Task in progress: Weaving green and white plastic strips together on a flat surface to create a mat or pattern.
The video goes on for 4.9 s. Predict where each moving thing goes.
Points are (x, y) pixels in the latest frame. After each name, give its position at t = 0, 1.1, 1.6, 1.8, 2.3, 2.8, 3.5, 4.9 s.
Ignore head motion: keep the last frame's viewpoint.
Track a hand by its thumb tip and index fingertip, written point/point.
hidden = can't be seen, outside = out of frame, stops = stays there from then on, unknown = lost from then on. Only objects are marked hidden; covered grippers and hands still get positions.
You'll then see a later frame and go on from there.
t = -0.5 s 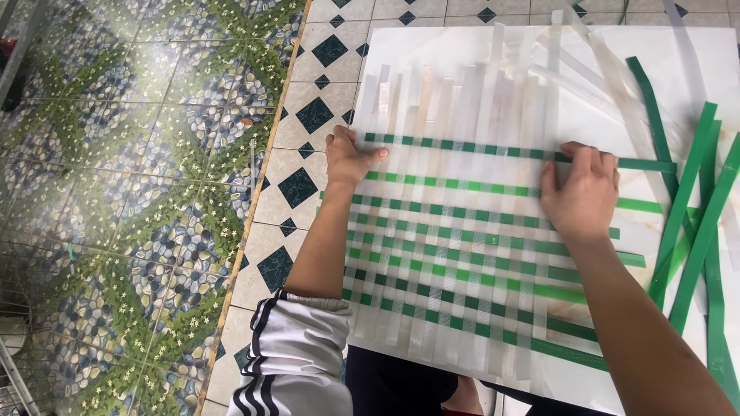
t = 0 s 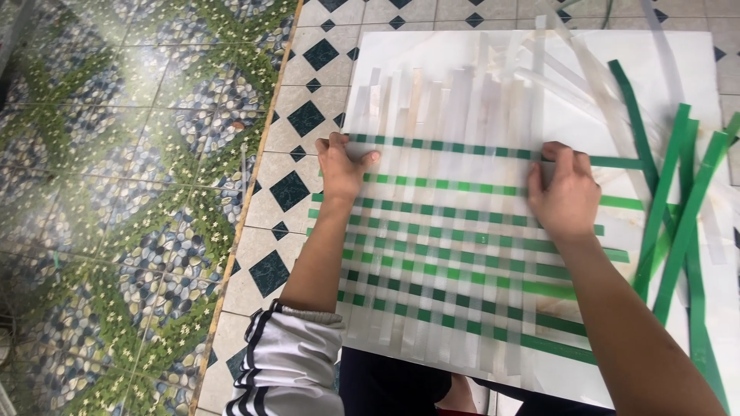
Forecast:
dark green plastic strip: (490, 150) (486, 173) (479, 175) stops
left hand: (378, 156)/(348, 141) (376, 152)/(346, 143) (460, 232)/(440, 175) (458, 229)/(437, 176) (460, 240)/(440, 192) (460, 246)/(444, 200) (460, 234)/(433, 171) (457, 228)/(430, 170)
right hand: (536, 169)/(550, 152) (541, 166)/(550, 158) (535, 164)/(549, 157) (544, 164)/(558, 153) (470, 247)/(493, 210) (467, 236)/(495, 203) (470, 230)/(492, 182) (459, 214)/(475, 175)

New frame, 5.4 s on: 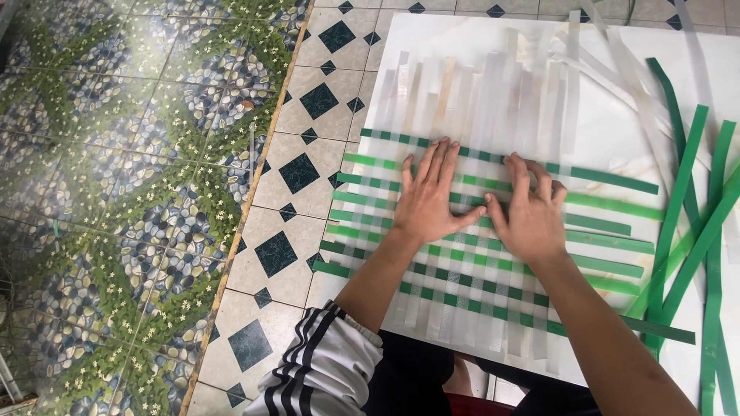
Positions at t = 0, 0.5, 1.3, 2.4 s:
left hand: (485, 213)/(456, 145) (480, 206)/(453, 148) (479, 204)/(453, 152) (494, 199)/(468, 156)
right hand: (489, 197)/(514, 154) (488, 198)/(506, 169) (492, 196)/(508, 169) (505, 195)/(520, 165)

